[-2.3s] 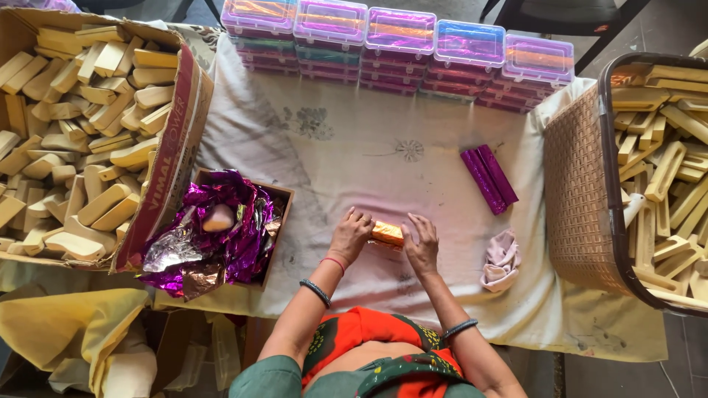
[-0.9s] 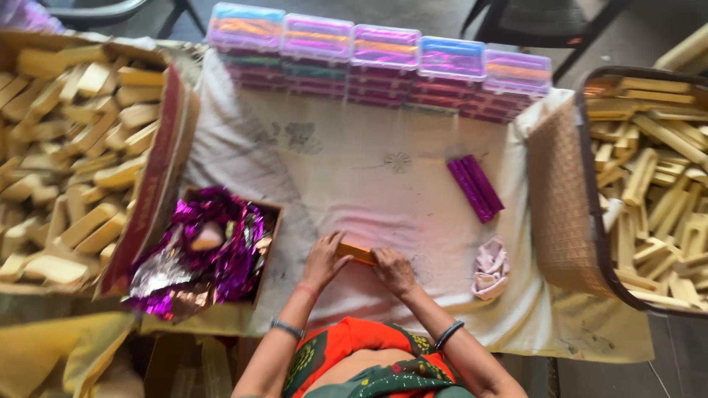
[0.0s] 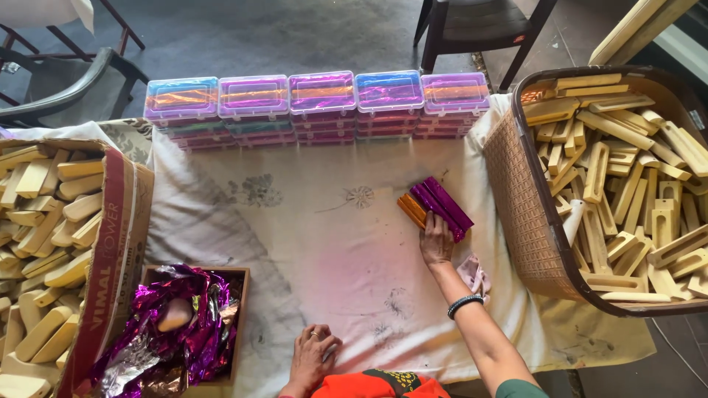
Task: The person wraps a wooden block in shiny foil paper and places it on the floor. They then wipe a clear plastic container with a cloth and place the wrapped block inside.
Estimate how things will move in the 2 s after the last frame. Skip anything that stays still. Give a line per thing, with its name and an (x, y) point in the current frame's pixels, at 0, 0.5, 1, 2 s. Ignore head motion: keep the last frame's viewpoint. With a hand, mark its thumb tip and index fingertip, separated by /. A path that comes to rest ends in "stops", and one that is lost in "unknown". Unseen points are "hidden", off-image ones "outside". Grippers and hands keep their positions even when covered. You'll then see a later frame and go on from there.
orange foil-wrapped block: (415, 212) (428, 221) stops
left hand: (336, 353)/(340, 342) (335, 350)/(339, 339) (343, 357)/(340, 338) (355, 314)/(362, 316)
right hand: (423, 228)/(430, 211) (399, 244)/(401, 229) (410, 260)/(415, 240) (449, 314)/(458, 287)

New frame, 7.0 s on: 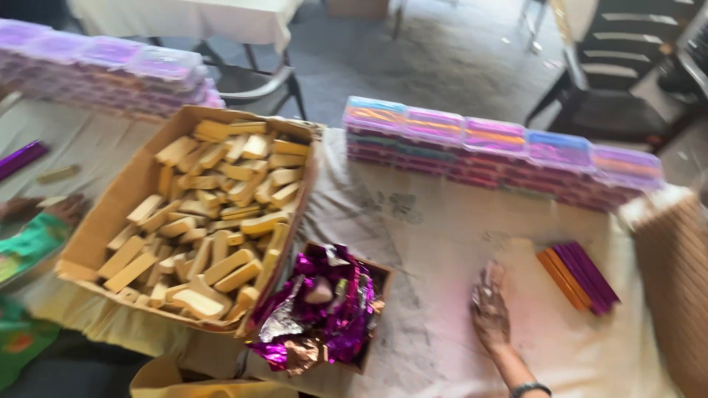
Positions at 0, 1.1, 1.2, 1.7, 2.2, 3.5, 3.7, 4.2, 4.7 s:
pale pink cloth: (492, 280) (527, 285) (492, 292) (452, 293) (501, 280) (473, 293) (508, 269) (505, 263) (505, 294)
clear plastic hinged container: hidden (475, 292) (479, 291) (463, 284) (460, 291) (480, 289) (468, 298) (470, 296) (477, 296)
left hand: (179, 376)/(186, 372) (455, 304)/(441, 288) (458, 305)/(441, 287) (444, 313)/(437, 292) (450, 313)/(437, 288) (454, 308)/(443, 293) (457, 312)/(445, 296) (459, 310)/(448, 294) (456, 308)/(441, 287)
right hand: (475, 296)/(480, 273) (525, 312)/(527, 298) (491, 328)/(488, 310) (465, 313)/(459, 301) (492, 297)/(488, 277) (471, 317)/(470, 308) (499, 279)/(497, 261) (493, 280)/(493, 268) (504, 319)/(501, 307)

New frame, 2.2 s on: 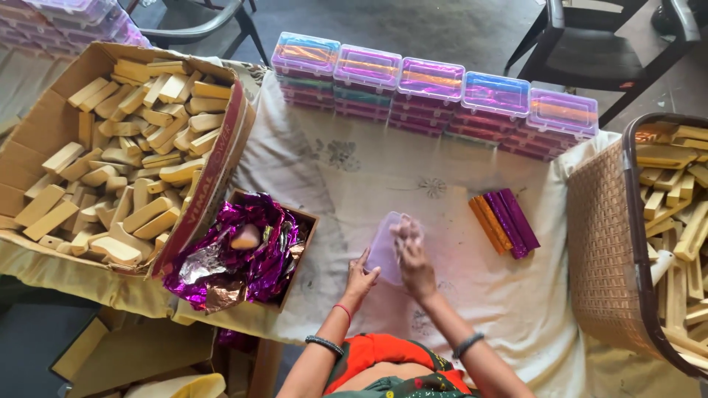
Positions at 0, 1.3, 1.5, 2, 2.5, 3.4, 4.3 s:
pale pink cloth: (407, 232) (392, 247) (422, 223) (424, 219) (421, 247) (405, 225) (415, 264)
clear plastic hinged container: (391, 248) (410, 246) (396, 254) (397, 252) (405, 252) (404, 251) (401, 237)
left hand: (380, 269)/(370, 246) (382, 264)/(377, 251) (383, 266)/(377, 253) (384, 265)/(379, 251) (382, 263)/(374, 245) (382, 260)/(375, 244) (373, 249)/(381, 251)
right hand: (400, 249)/(395, 230) (388, 270)/(388, 261) (414, 233)/(412, 216) (413, 235)/(413, 223) (419, 270)/(417, 259) (397, 243)/(395, 231) (417, 282)/(418, 258)

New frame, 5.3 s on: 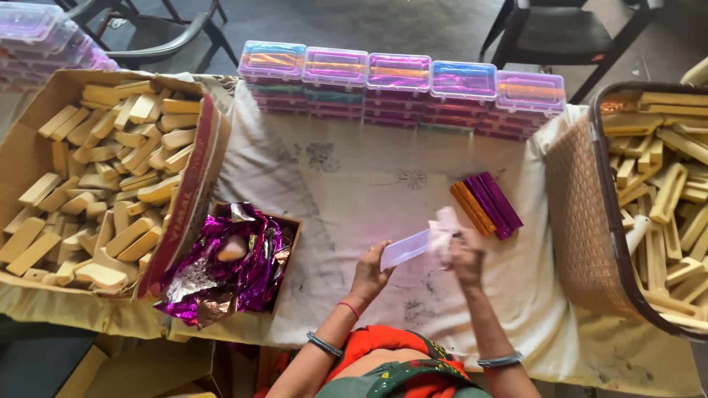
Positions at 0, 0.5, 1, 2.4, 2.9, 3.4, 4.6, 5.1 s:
pale pink cloth: (444, 233) (423, 239) (420, 239) (433, 256) (432, 275) (397, 235) (437, 278) (431, 286)
clear plastic hinged container: (407, 249) (397, 255) (403, 253) (407, 252) (394, 238) (404, 233) (412, 242) (424, 254)
left hand: (394, 266)/(389, 242) (383, 270)/(383, 247) (387, 267)/(395, 246) (399, 252)/(376, 228) (395, 253)/(372, 210) (394, 250)/(378, 214) (420, 287)/(404, 236) (417, 286)/(407, 246)
right hand: (458, 239)/(457, 231) (424, 242)/(422, 233) (421, 256)/(422, 249) (437, 268)/(432, 256) (436, 274)/(433, 268) (387, 255)/(389, 244) (443, 269)/(451, 255) (432, 260)/(434, 250)

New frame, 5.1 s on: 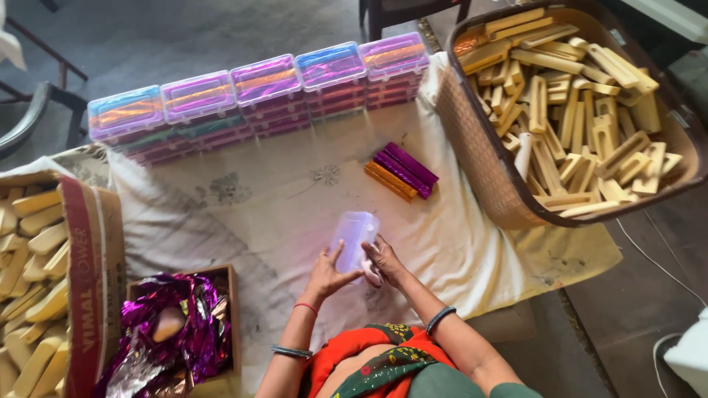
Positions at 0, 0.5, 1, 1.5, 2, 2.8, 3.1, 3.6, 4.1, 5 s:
pale pink cloth: (372, 269) (371, 272) (391, 254) (312, 242) (332, 215) (306, 247) (315, 256) (343, 222) (354, 214) (335, 230)
clear plastic hinged container: (355, 241) (351, 239) (342, 241) (339, 246) (332, 251) (322, 231) (324, 232) (330, 245) (327, 227) (326, 214)
left hand: (360, 274)/(338, 240) (337, 249)/(330, 238) (291, 236)/(299, 222) (287, 239)/(302, 218) (290, 242)/(304, 220) (291, 233)/(297, 212) (290, 234)/(296, 214) (298, 225)/(306, 209) (306, 246)/(278, 244) (316, 232)/(327, 240)
right hand: (362, 244)/(364, 233) (362, 243)/(361, 240) (388, 233)/(390, 237) (313, 246)/(310, 232) (336, 221)/(331, 204) (311, 262)/(299, 246) (324, 273)/(317, 270) (350, 226)/(345, 225) (360, 222)/(353, 208) (334, 246)/(327, 240)

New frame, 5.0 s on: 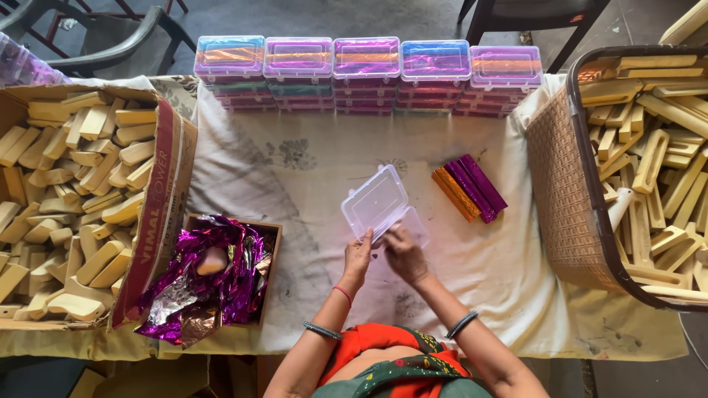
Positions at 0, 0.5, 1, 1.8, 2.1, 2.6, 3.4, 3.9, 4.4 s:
pale pink cloth: (392, 233) (394, 242) (385, 272) (402, 248) (381, 264) (461, 263) (417, 243) (403, 216) (425, 218)
clear plastic hinged container: (385, 214) (404, 212) (395, 212) (406, 221) (390, 216) (367, 223) (377, 232) (370, 236) (384, 239)
left hand: (371, 229)/(378, 239) (385, 231)/(387, 229) (375, 230)/(382, 226) (390, 230)/(391, 234) (374, 223)/(380, 225) (365, 235)/(348, 221) (385, 230)/(392, 227) (375, 229)/(385, 246) (408, 242)/(400, 244)
right hand: (386, 248)/(381, 240) (388, 242)/(391, 233) (378, 249)/(373, 245) (395, 254)/(397, 251) (380, 273)/(379, 271) (472, 258)/(472, 248) (409, 268)/(410, 249) (392, 231)/(390, 218) (410, 227)/(414, 219)

